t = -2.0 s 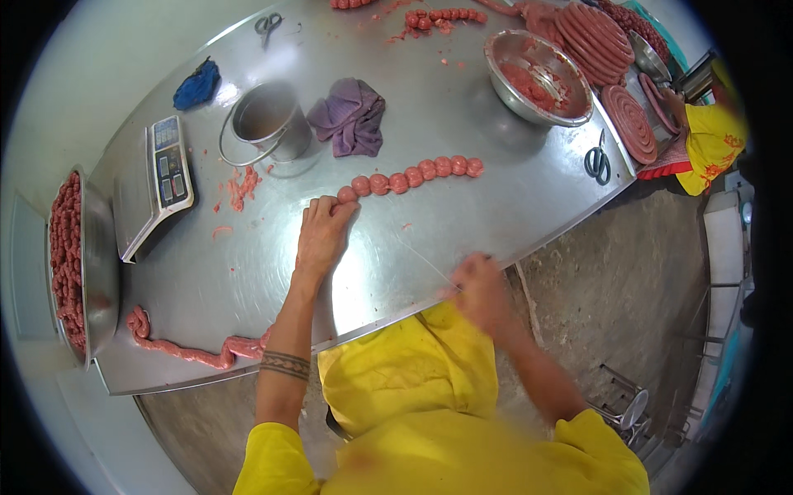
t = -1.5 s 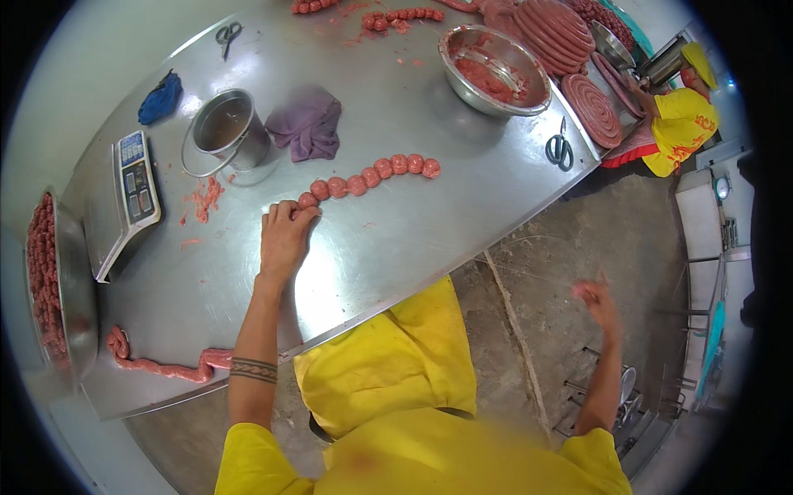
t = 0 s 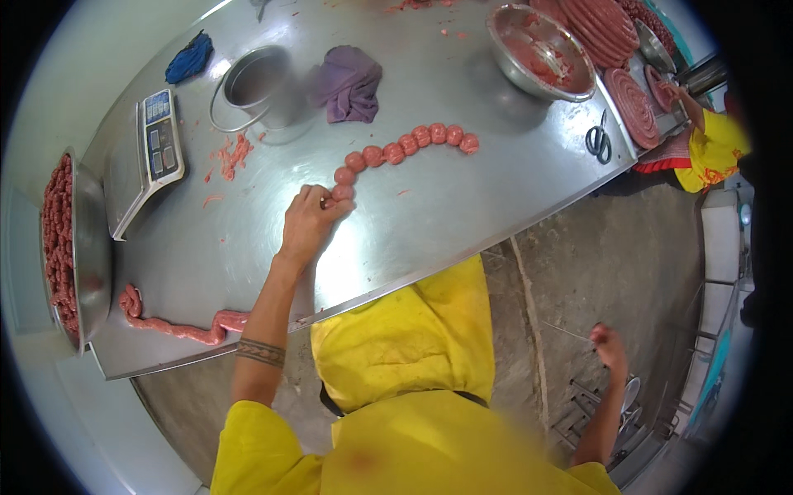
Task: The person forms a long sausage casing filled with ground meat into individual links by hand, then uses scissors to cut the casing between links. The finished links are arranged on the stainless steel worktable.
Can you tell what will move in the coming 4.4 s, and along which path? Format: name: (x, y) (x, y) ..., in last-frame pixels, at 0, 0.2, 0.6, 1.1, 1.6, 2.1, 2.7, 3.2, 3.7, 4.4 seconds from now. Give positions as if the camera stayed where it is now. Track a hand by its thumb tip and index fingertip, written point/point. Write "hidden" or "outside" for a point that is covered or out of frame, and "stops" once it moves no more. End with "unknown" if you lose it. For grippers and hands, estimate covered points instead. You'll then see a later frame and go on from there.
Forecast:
chain of tied sausage links: (394, 152) (395, 152) (396, 153) (377, 160) (394, 155) (377, 161) (375, 163) (371, 169) (375, 164) (376, 164)
small dark spool of white string: (598, 334) (573, 338) (522, 159) (523, 291) (576, 344) (500, 150) (573, 306) (586, 288) (564, 239) (514, 159)
left hand: (338, 211)/(347, 204) (336, 206)/(341, 199) (323, 218)/(295, 186) (320, 214)/(308, 208) (332, 227)/(333, 223) (314, 241)/(280, 208) (315, 235)/(310, 226) (317, 245)/(321, 239) (292, 206)/(292, 213) (305, 232)/(301, 239)
right hand: (585, 341)/(582, 342) (571, 341)/(570, 339) (509, 158)/(519, 142) (514, 307)/(506, 286) (579, 343)/(578, 338) (485, 156)/(487, 129) (574, 314)/(567, 309) (583, 279)/(578, 276) (451, 165)/(472, 125) (503, 161)/(513, 144)

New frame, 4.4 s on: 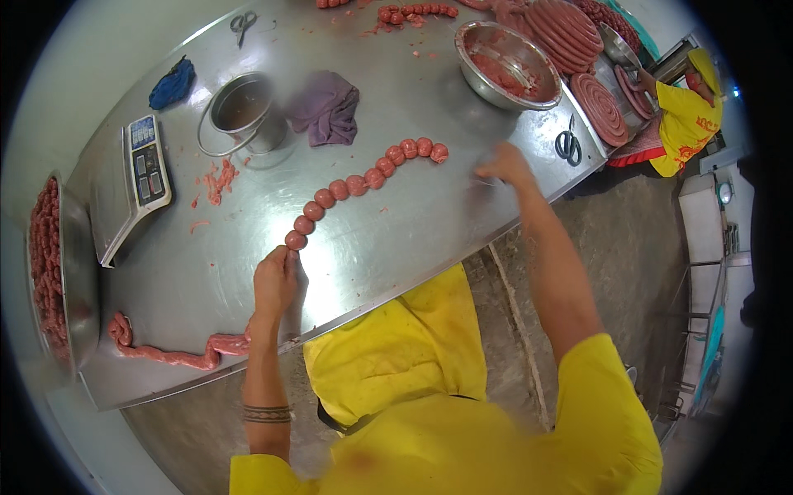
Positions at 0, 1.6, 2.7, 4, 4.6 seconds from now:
small dark spool of white string: (488, 171) hidden (595, 287) (606, 271) (548, 326)
left hand: (292, 253)/(288, 260) (294, 257)/(296, 267) (322, 254)/(313, 263) (282, 236)/(282, 242) (265, 240)/(265, 242)
right hand: (477, 173)/(485, 156) (353, 311)/(326, 278) (587, 277)/(588, 278) (599, 288)/(596, 292) (560, 328)/(555, 324)

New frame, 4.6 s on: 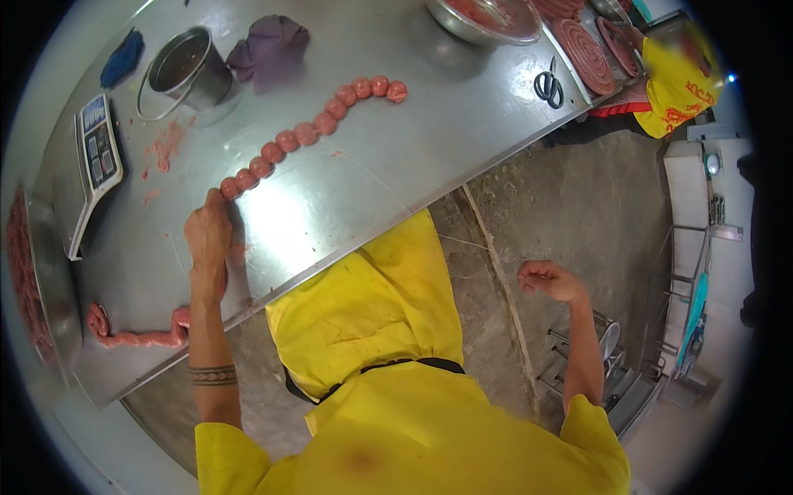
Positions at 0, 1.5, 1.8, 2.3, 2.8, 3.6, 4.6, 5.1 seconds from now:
chain of tied sausage links: (306, 134) (299, 141) (298, 141) (279, 151) (278, 155) (269, 159) (299, 144) (299, 144)
blue-gray handled scissors: (548, 85) (549, 93) (443, 183) (220, 250) (249, 263) (218, 270) (496, 87) (496, 87)
small dark spool of white string: (529, 277) hidden hidden hidden hidden hidden (395, 221) (321, 260)
left hand: (217, 201)/(218, 203) (217, 229)/(217, 228) (217, 233)/(219, 233) (216, 231)/(220, 232) (212, 237)/(221, 240) (207, 237)/(212, 236) (248, 241)/(238, 234) (249, 234)/(247, 225)
right hand: (542, 280)/(536, 275) (543, 97)/(553, 103) (463, 180)/(444, 185) (248, 235)/(269, 268) (291, 296)/(299, 273) (270, 248)/(273, 275) (390, 220)/(398, 212) (311, 253)/(302, 252)

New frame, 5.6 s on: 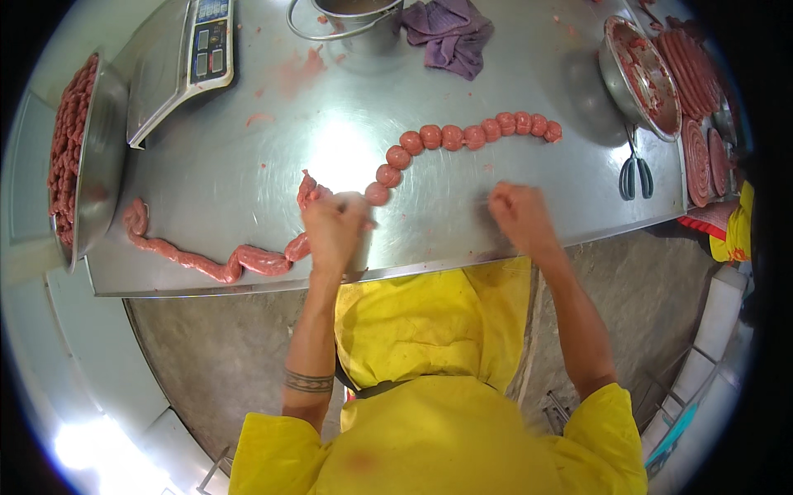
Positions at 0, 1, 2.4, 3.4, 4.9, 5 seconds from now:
blue-gray handled scissors: (634, 171) (634, 171) (599, 186) (643, 204) (663, 180) (663, 180)
small dark spool of white string: (499, 200) (522, 204) hidden hidden (607, 203) (606, 205)
left hand: (360, 202)/(367, 211) (372, 216)/(375, 217) (318, 209)/(323, 217) (234, 287)/(225, 275) (347, 12)/(350, 11) (342, 16)/(340, 16)
right hand: (505, 193)/(504, 196) (515, 210)/(513, 211) (587, 201)/(585, 202) (637, 214)/(645, 219) (601, 196)/(614, 190) (600, 197)/(612, 190)

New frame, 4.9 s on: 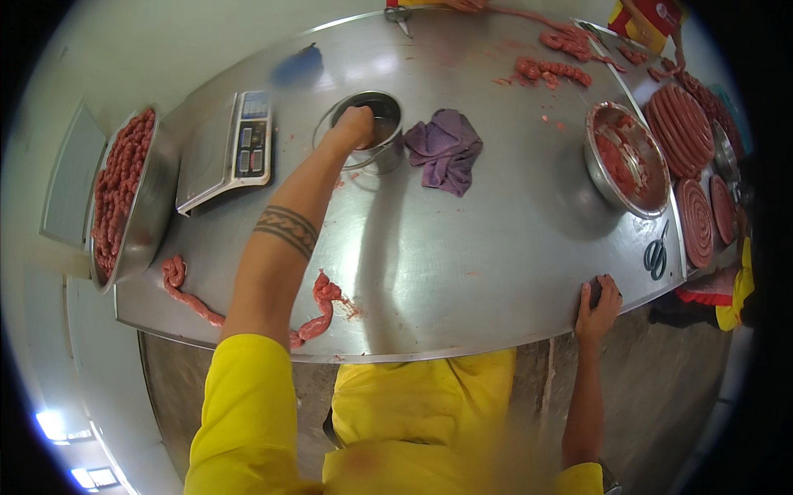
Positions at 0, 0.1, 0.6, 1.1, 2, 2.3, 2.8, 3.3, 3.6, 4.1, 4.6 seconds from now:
long untied meat-filled casing: (213, 318) (213, 318) (213, 318) (213, 318) (213, 318) (248, 338) (265, 263) (306, 231) (308, 230) stops
purple cloth: (444, 150) (444, 150) (444, 150) (468, 170) (502, 156) (494, 161) stops
small dark spool of white string: (595, 292) (594, 294) (590, 297) (593, 279) hidden hidden (398, 264) (421, 279) hidden hidden hidden
left hand: (363, 129)/(366, 127) (360, 130)/(359, 129) (395, 77)/(378, 76) (477, 138)/(459, 134) (410, 250)/(406, 212) (293, 345)/(277, 328) (279, 286)/(281, 273) (389, 255)/(413, 268) (398, 272)/(411, 290) (381, 310)/(387, 328) (402, 324)/(407, 342)
right hand: (589, 286)/(602, 278) (587, 287)/(600, 278) (585, 289)/(598, 281) (580, 265)/(587, 254) (516, 130)/(533, 128) (368, 292)/(341, 271) (375, 268)/(390, 271) (410, 263)/(405, 278) (403, 250)/(413, 260) (415, 226)/(418, 222) (375, 280)/(378, 275)

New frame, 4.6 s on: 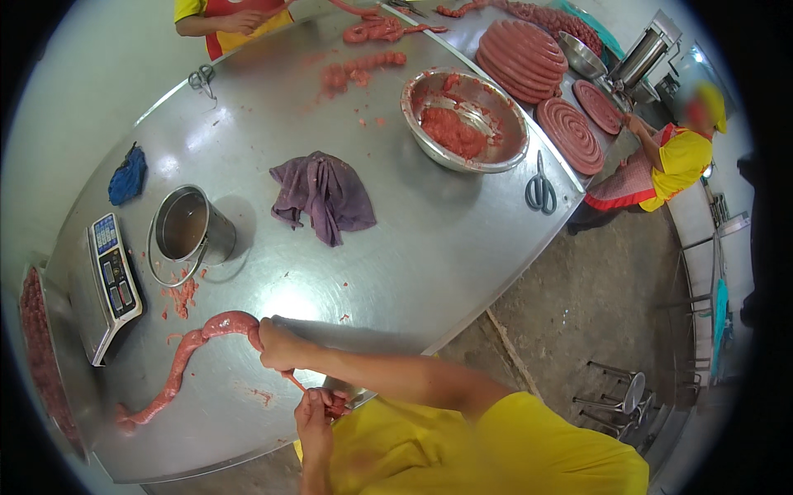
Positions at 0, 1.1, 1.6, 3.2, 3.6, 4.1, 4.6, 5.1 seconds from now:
long untied meat-filled casing: (193, 339) (207, 326) (208, 369) (210, 348) (217, 354) (259, 369) (234, 394) (239, 380)
purple cloth: (322, 194) (352, 166) (369, 166) stops
left hand: (312, 389)/(327, 402) (199, 327)/(188, 320) (156, 416)/(158, 428) (230, 395)/(209, 391) (202, 383)/(186, 375) (222, 419)/(217, 423) (213, 451)/(209, 453) (207, 451)/(206, 453)
right hand: (272, 357)/(273, 350) (355, 193)/(345, 183) (277, 296)/(278, 284) (332, 304)/(328, 287) (275, 338)/(247, 327) (217, 404)/(221, 394) (219, 386)/(239, 381) (230, 351)/(247, 350)

